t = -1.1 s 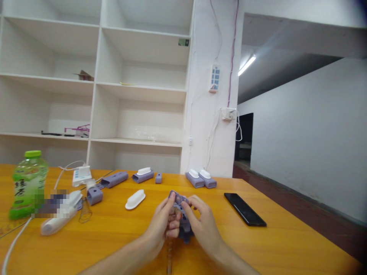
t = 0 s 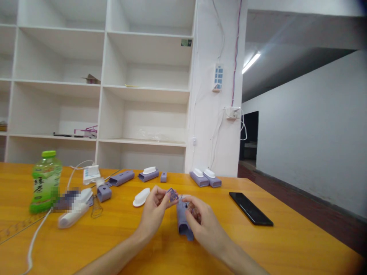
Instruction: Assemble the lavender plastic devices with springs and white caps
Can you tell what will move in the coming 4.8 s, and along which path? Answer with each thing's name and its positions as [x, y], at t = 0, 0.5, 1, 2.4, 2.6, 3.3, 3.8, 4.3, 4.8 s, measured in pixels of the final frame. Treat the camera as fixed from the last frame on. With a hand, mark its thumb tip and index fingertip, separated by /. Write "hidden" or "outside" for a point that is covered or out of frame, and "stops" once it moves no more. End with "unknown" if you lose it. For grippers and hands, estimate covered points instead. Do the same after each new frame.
small flat lavender plate: [173, 196] [181, 205] [175, 197] [186, 201] [186, 201] [186, 202] [184, 211] [181, 211] [181, 211]
metal wire spring: [194, 212] [195, 211] [197, 208] [194, 210] [193, 210] [209, 258] [207, 255] [205, 249] [204, 233]
left hand: [173, 192]/[168, 196] [187, 208]/[189, 201] [179, 199]/[182, 197] [181, 211]/[188, 199] [181, 211]/[187, 198] [181, 214]/[187, 200] [183, 214]/[189, 201] [183, 212]/[191, 203] [187, 212]/[192, 208]
right hand: [184, 209]/[181, 203] [185, 207]/[189, 216] [183, 210]/[189, 200] [183, 207]/[185, 211] [183, 205]/[185, 210] [185, 204]/[188, 216] [185, 205]/[187, 217] [186, 204]/[185, 214] [187, 218]/[181, 206]

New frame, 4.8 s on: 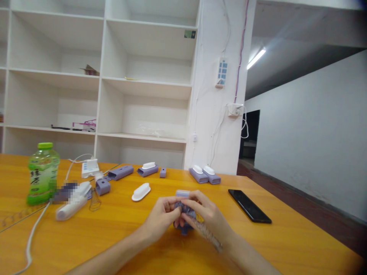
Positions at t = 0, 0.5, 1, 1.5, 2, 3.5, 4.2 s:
small flat lavender plate: [181, 207] [182, 204] [182, 205] [182, 207] [182, 209] [178, 214] [185, 206]
metal wire spring: [204, 230] [210, 227] [211, 228] [212, 227] [209, 241] [205, 246] [209, 221]
left hand: [187, 208]/[192, 204] [187, 205]/[193, 198] [187, 204]/[192, 201] [187, 209]/[193, 202] [187, 211]/[191, 207] [181, 215]/[186, 213] [185, 203]/[188, 193]
right hand: [187, 214]/[181, 202] [187, 208]/[185, 206] [186, 210]/[184, 207] [187, 213]/[184, 208] [187, 215]/[182, 207] [188, 222]/[180, 211] [186, 213]/[183, 201]

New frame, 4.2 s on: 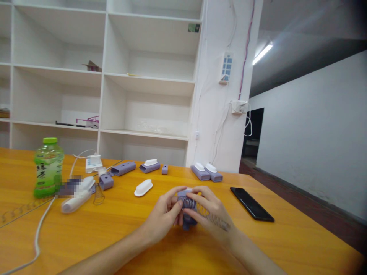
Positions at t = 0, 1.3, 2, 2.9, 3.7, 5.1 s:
small flat lavender plate: [187, 202] [205, 206] [209, 205] [224, 223] [201, 257] [206, 263]
metal wire spring: [211, 217] [211, 198] [210, 194] [219, 207] [194, 231] [194, 239]
short lavender housing with round hole: [106, 182] [106, 182] [118, 181] [167, 179] [179, 188] [189, 195]
left hand: [187, 199]/[190, 190] [129, 178]/[124, 175] [120, 184]/[118, 179] [165, 173]/[166, 171] [176, 181]/[176, 183] [182, 186]/[175, 197]
right hand: [188, 209]/[186, 197] [204, 191]/[203, 192] [211, 182]/[207, 180] [210, 180]/[202, 177] [184, 199]/[179, 209] [180, 199]/[181, 208]

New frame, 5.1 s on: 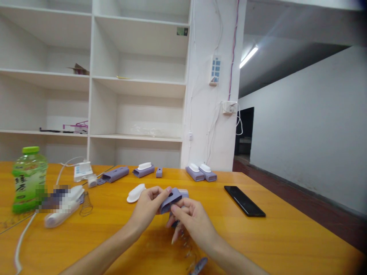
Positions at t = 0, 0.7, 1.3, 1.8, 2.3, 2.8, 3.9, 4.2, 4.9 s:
metal wire spring: [186, 243] [188, 242] [187, 241] [187, 242] [187, 244] [186, 245] [177, 214] [177, 206] hidden
left hand: [174, 189]/[168, 201] [172, 189]/[172, 202] [173, 190]/[171, 203] [173, 190]/[171, 203] [173, 190]/[171, 203] [175, 192]/[171, 207] [171, 191]/[167, 189] [170, 192]/[167, 190] [171, 195]/[170, 202]
right hand: [172, 203]/[174, 212] [175, 200]/[175, 211] [175, 201]/[175, 212] [175, 201]/[176, 212] [175, 203]/[175, 213] [176, 203]/[176, 212] [170, 220]/[172, 216] [179, 208]/[178, 214] [180, 206]/[181, 209]

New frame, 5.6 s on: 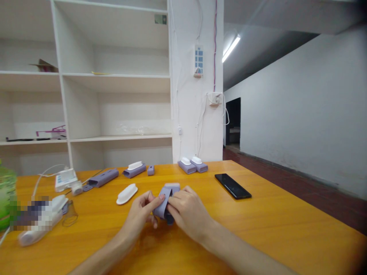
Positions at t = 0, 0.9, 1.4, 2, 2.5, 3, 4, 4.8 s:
small flat lavender plate: hidden [188, 203] [190, 180] [189, 182] [190, 181] [185, 206] [169, 201] [150, 181]
metal wire spring: hidden [170, 195] [170, 186] [171, 189] [173, 189] [167, 216] [154, 218] [146, 202]
short lavender housing with round hole: [163, 202] [151, 184] [152, 184] [151, 192] [155, 193] [146, 230] [131, 248] [140, 231]
left hand: [164, 195]/[153, 207] [149, 182]/[146, 187] [151, 182]/[147, 185] [152, 182]/[155, 181] [155, 188]/[155, 181] [164, 206]/[165, 196] [169, 206]/[171, 202] [156, 186]/[161, 188]
right hand: [168, 205]/[170, 210] [183, 176]/[176, 188] [181, 180]/[182, 177] [181, 189]/[180, 179] [182, 180]/[182, 176] [174, 185]/[171, 193] [172, 210]/[164, 194] [156, 188]/[152, 186]

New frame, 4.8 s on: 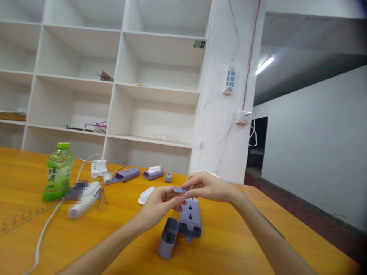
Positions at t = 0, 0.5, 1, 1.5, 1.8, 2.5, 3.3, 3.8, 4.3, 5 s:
small flat lavender plate: [179, 190] [175, 190] [172, 191] [180, 185] [175, 194] [173, 186] [171, 185] [173, 186] [171, 184] [174, 182]
metal wire spring: [175, 210] [174, 213] [171, 216] [177, 205] [182, 224] [167, 213] [168, 215] [176, 208] [173, 208] [171, 211]
short lavender housing with round hole: [168, 238] [171, 240] [167, 245] [175, 230] [185, 251] [162, 237] [164, 239] [177, 233] [172, 227] [169, 238]
left hand: [185, 197]/[187, 199] [184, 198]/[181, 197] [180, 195]/[168, 199] [185, 198]/[182, 191] [184, 200]/[192, 205] [182, 193]/[183, 199] [178, 189]/[178, 200] [183, 193]/[183, 198] [178, 197]/[177, 181] [177, 186]/[181, 194]
right hand: [186, 199]/[180, 196] [180, 197]/[181, 198] [174, 193]/[177, 194] [187, 187]/[184, 186] [185, 195]/[178, 191] [178, 189]/[179, 190] [171, 185]/[178, 189] [176, 187]/[179, 189] [178, 185]/[178, 186] [179, 181]/[180, 184]

